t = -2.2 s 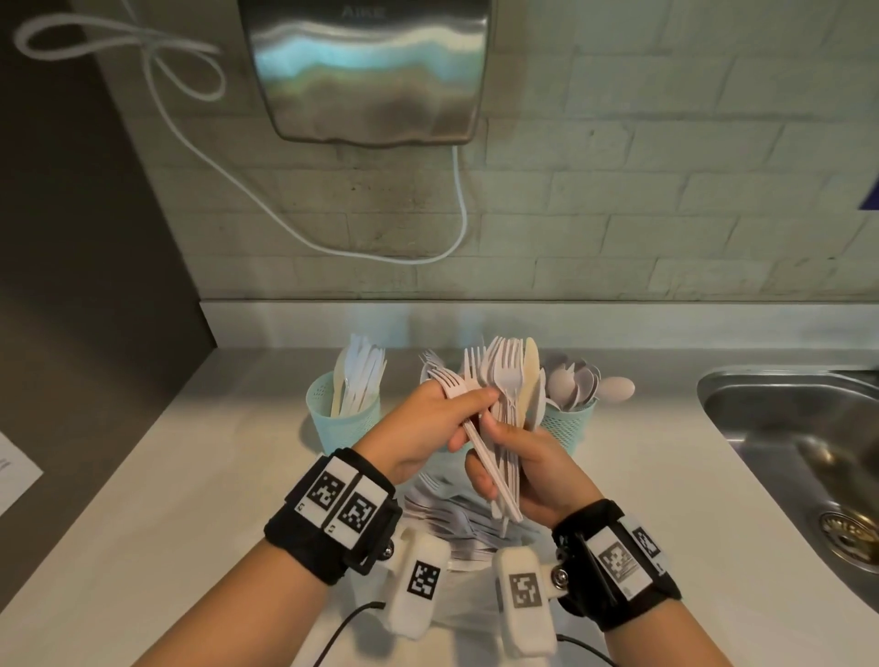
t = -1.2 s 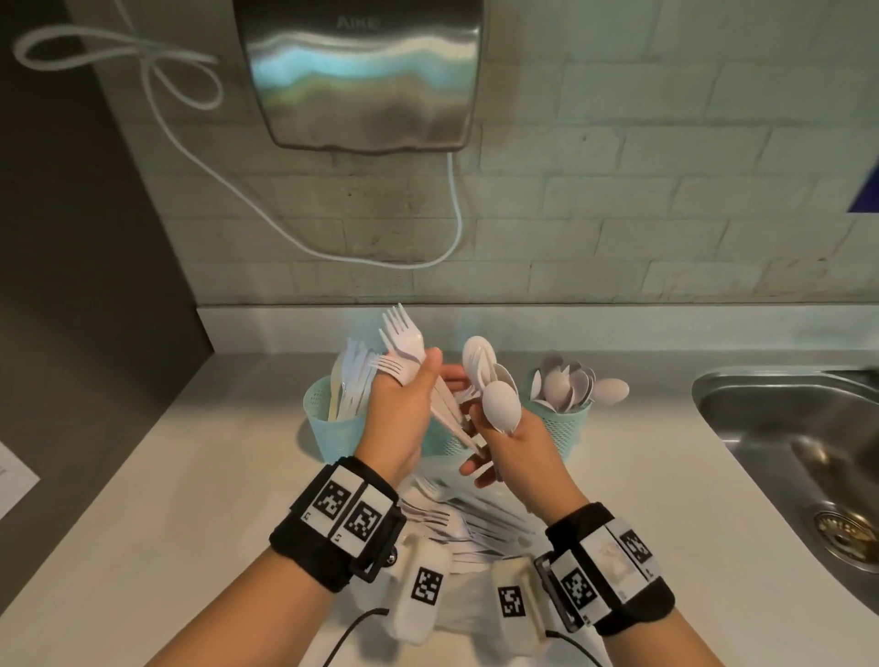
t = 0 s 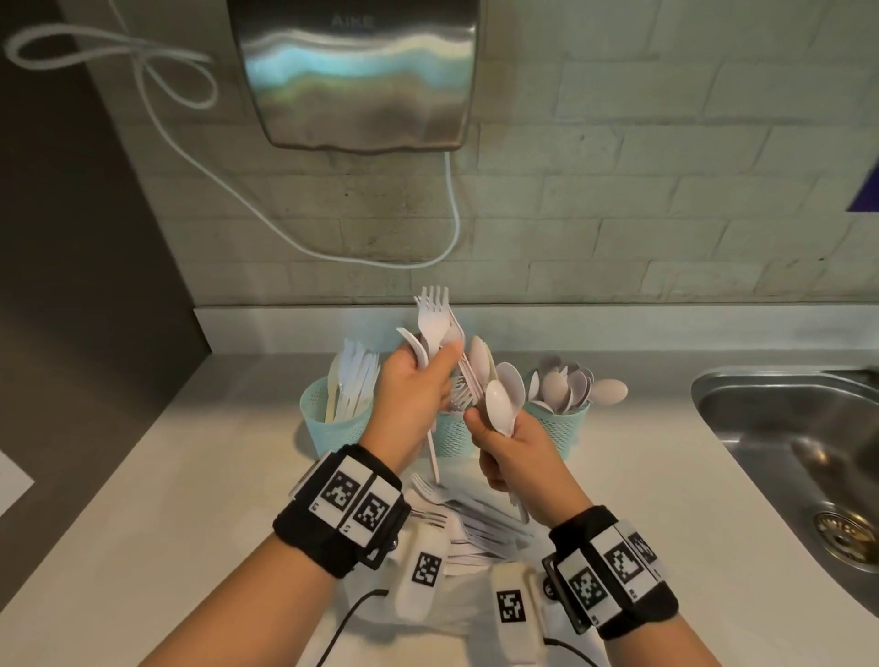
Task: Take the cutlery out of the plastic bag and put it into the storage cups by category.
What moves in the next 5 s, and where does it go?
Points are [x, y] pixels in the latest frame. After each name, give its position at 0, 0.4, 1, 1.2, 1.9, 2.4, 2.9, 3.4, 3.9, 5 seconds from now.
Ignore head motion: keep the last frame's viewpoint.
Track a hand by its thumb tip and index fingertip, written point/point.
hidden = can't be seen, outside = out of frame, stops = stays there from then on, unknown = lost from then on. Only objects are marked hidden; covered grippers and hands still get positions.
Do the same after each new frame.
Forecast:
bunch of white plastic forks: [435, 351] [411, 307] [452, 349] [455, 361] [461, 389] hidden hidden hidden hidden hidden
bunch of white plastic spoons: [500, 410] [525, 403] [530, 404] [529, 406] [530, 408] [536, 408] [517, 404] [503, 413] [491, 404] [539, 384]
left hand: [455, 341]/[459, 346] [423, 285]/[424, 275] [476, 342]/[464, 339] [475, 343]/[453, 323] [473, 330]/[468, 339] [487, 333]/[485, 330] [500, 360]/[504, 345] [517, 411]/[497, 397] [498, 374]/[495, 375] [374, 306]/[374, 298]
right hand: [464, 412]/[480, 429] [493, 408]/[506, 422] [497, 408]/[507, 423] [496, 412]/[505, 425] [496, 411]/[507, 426] [493, 416]/[503, 422] [490, 398]/[477, 406] [458, 440]/[459, 416] [463, 414]/[473, 439] [519, 382]/[497, 383]

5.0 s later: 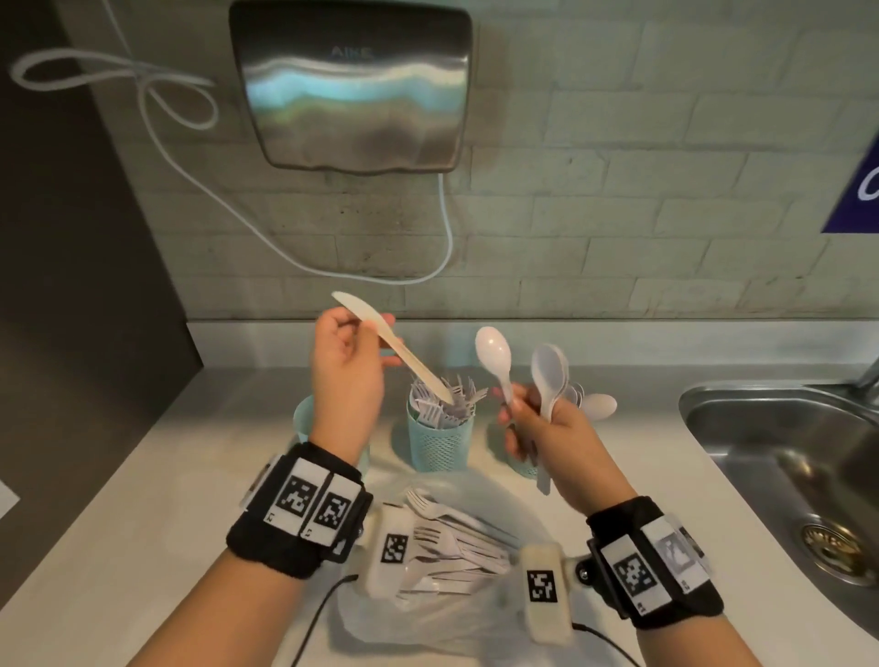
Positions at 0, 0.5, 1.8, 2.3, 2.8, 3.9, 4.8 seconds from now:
bunch of white plastic spoons: [530, 399] [560, 326] [544, 407] hidden hidden hidden hidden
cream plastic knife: [393, 345] [317, 357] hidden hidden hidden hidden hidden
single white plastic spoon: [595, 407] hidden hidden [593, 408] [572, 385] stops
large bunch of mixed plastic cutlery: [450, 547] [450, 547] [450, 547] [450, 547] [450, 547] [403, 564] [395, 559]
left hand: [369, 323]/[369, 315] [317, 342]/[317, 330] [341, 384]/[339, 379] [348, 386]/[305, 351] [347, 384]/[311, 354] [380, 593]/[380, 475] [390, 605]/[379, 481]
right hand: [510, 397]/[489, 398] [540, 294]/[532, 319] [574, 356]/[574, 352] [581, 420]/[578, 423] [574, 391]/[568, 396] [429, 595]/[418, 522] [410, 601]/[413, 509]

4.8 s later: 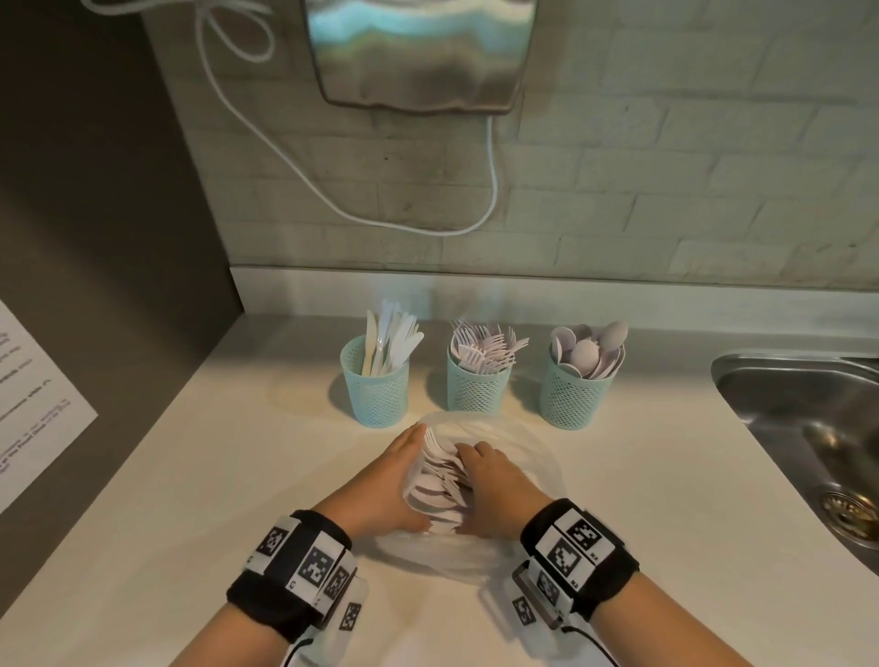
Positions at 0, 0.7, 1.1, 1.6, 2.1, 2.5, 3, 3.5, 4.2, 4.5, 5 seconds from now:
translucent plastic bag: [460, 498] [460, 498] [460, 498] [465, 489] [467, 491] [462, 495] [471, 507] [469, 484] [455, 491] [466, 483] [463, 474]
large bunch of mixed plastic cutlery: [442, 484] [445, 491] [448, 495] [468, 484] [456, 493] [455, 493] [472, 473] [470, 496] [558, 352] [548, 372] [530, 399]
left hand: [435, 525]/[423, 418] [390, 501]/[410, 412] [400, 496]/[415, 410] [477, 600]/[498, 575] [470, 610]/[500, 572] [473, 624]/[503, 570] [454, 550]/[455, 512] [408, 461]/[426, 409] [428, 496]/[409, 467] [446, 453]/[420, 436] [536, 392]/[516, 383]
right hand: [450, 525]/[452, 447] [453, 520]/[454, 476] [463, 526]/[459, 477] [480, 520]/[478, 494] [465, 520]/[469, 480] [455, 519]/[452, 477] [486, 504]/[469, 461] [484, 531]/[466, 485] [510, 378]/[524, 325] [510, 393]/[513, 351] [498, 430]/[491, 383]

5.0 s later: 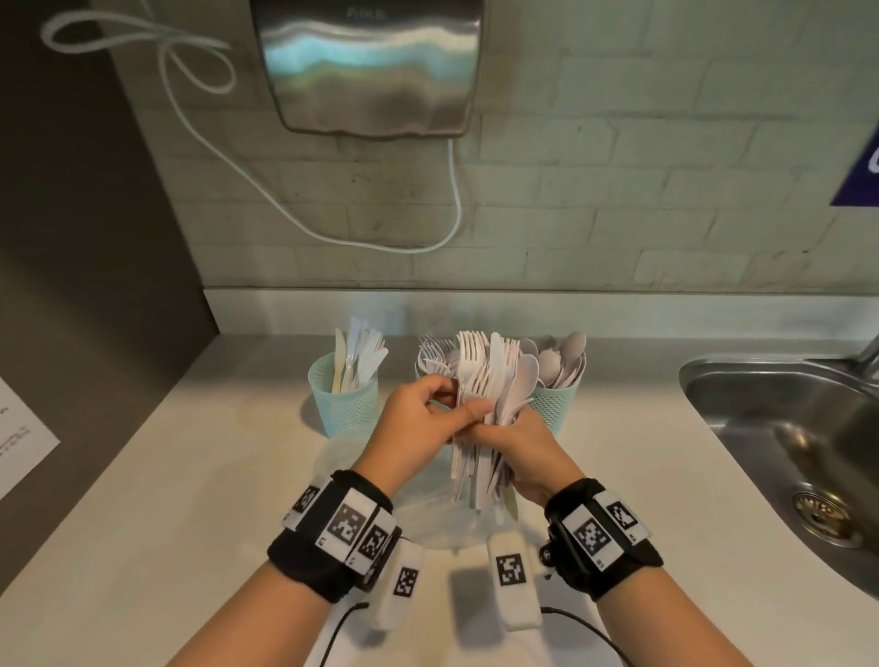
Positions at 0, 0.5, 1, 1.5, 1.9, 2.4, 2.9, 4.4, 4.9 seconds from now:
large bunch of mixed plastic cutlery: [490, 410] [490, 409] [488, 411] [492, 408] [482, 407] [480, 411] [482, 416] [525, 403] [523, 401]
bunch of white plastic forks: hidden hidden [444, 375] [441, 371] [445, 363] [444, 365] [440, 374] [451, 310] [463, 348]
left hand: [491, 403]/[473, 394] [470, 396]/[461, 371] [443, 381]/[451, 406] [437, 372]/[448, 391] [441, 372]/[461, 382] [456, 373]/[464, 391] [453, 382]/[444, 408] [464, 329]/[454, 311] [474, 349]/[454, 330]
right hand: [459, 441]/[452, 395] [455, 420]/[453, 389] [451, 422]/[454, 394] [457, 411]/[462, 386] [448, 415]/[448, 384] [444, 419]/[444, 389] [441, 423]/[445, 393] [491, 396]/[496, 380] [489, 397]/[492, 383]

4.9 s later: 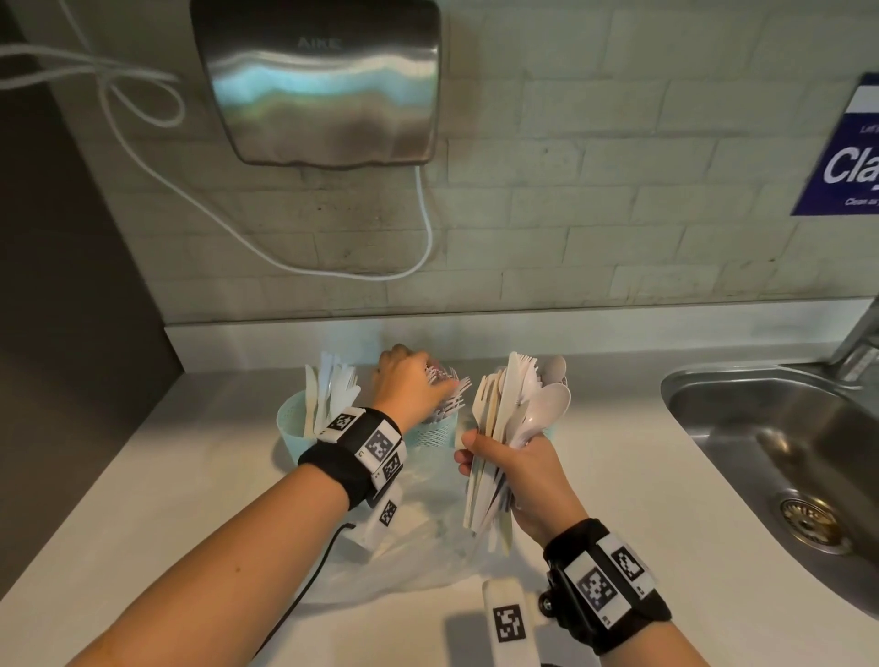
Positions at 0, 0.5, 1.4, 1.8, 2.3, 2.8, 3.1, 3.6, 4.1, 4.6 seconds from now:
large bunch of mixed plastic cutlery: [504, 437] [504, 438] [494, 446] [494, 441] [502, 439] [488, 438] [474, 435] stops
few white and cream plastic knives: hidden hidden hidden [463, 432] [442, 413] [299, 346] [294, 380] [320, 398] stops
left hand: [452, 380]/[430, 359] [462, 342]/[468, 352] [497, 441]/[483, 442] [470, 427]/[470, 446] [440, 391]/[452, 393] [312, 341]/[310, 324] [309, 377]/[308, 368] [336, 382]/[325, 353] [435, 402]/[445, 414] [429, 382]/[439, 386]
right hand: [468, 435]/[471, 418] [470, 441]/[462, 423] [463, 474]/[453, 422] [453, 457]/[452, 418] [464, 425]/[453, 406] [453, 432]/[454, 415] [435, 430]/[435, 416] [428, 441]/[431, 429] [442, 450]/[434, 435] [443, 441]/[427, 426]

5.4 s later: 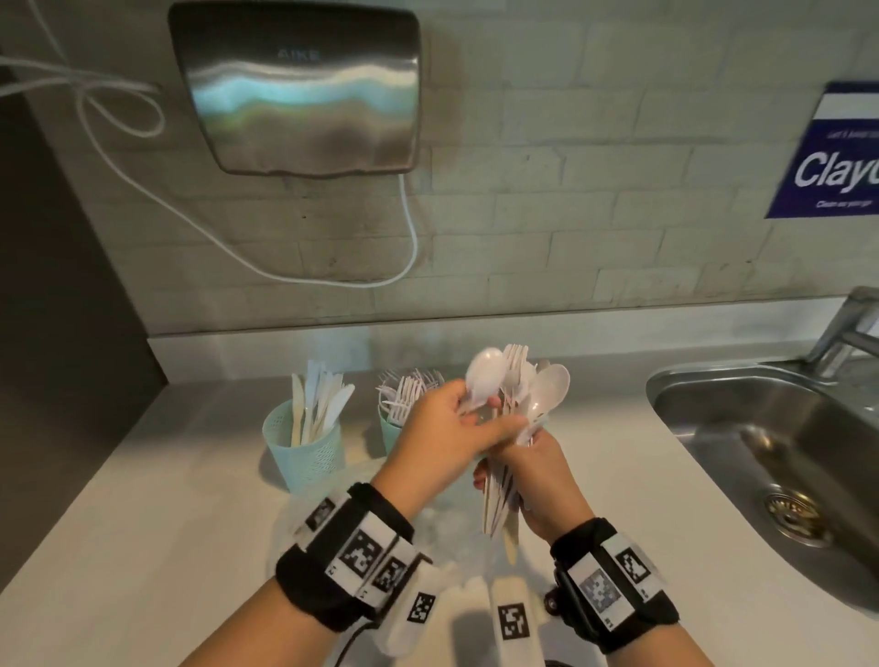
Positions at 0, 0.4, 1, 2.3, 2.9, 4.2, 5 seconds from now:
large bunch of mixed plastic cutlery: [516, 433] [526, 437] [556, 431] [603, 430] [599, 418] [470, 406] [452, 416]
small stack of white plastic spoons: [479, 388] [488, 376] [474, 298] [523, 370] hidden hidden hidden
few white plastic forks: hidden hidden hidden hidden hidden [404, 396] [386, 379]
left hand: [526, 415]/[501, 408] [506, 376]/[495, 391] [483, 273]/[484, 281] [546, 357]/[518, 364] [554, 377]/[558, 367] [442, 382]/[439, 392] [415, 358]/[416, 393]
right hand: [480, 443]/[475, 429] [484, 442]/[491, 431] [525, 431]/[534, 426] [574, 428]/[581, 435] [569, 420]/[572, 422] [432, 405]/[439, 402] [414, 444]/[426, 444]

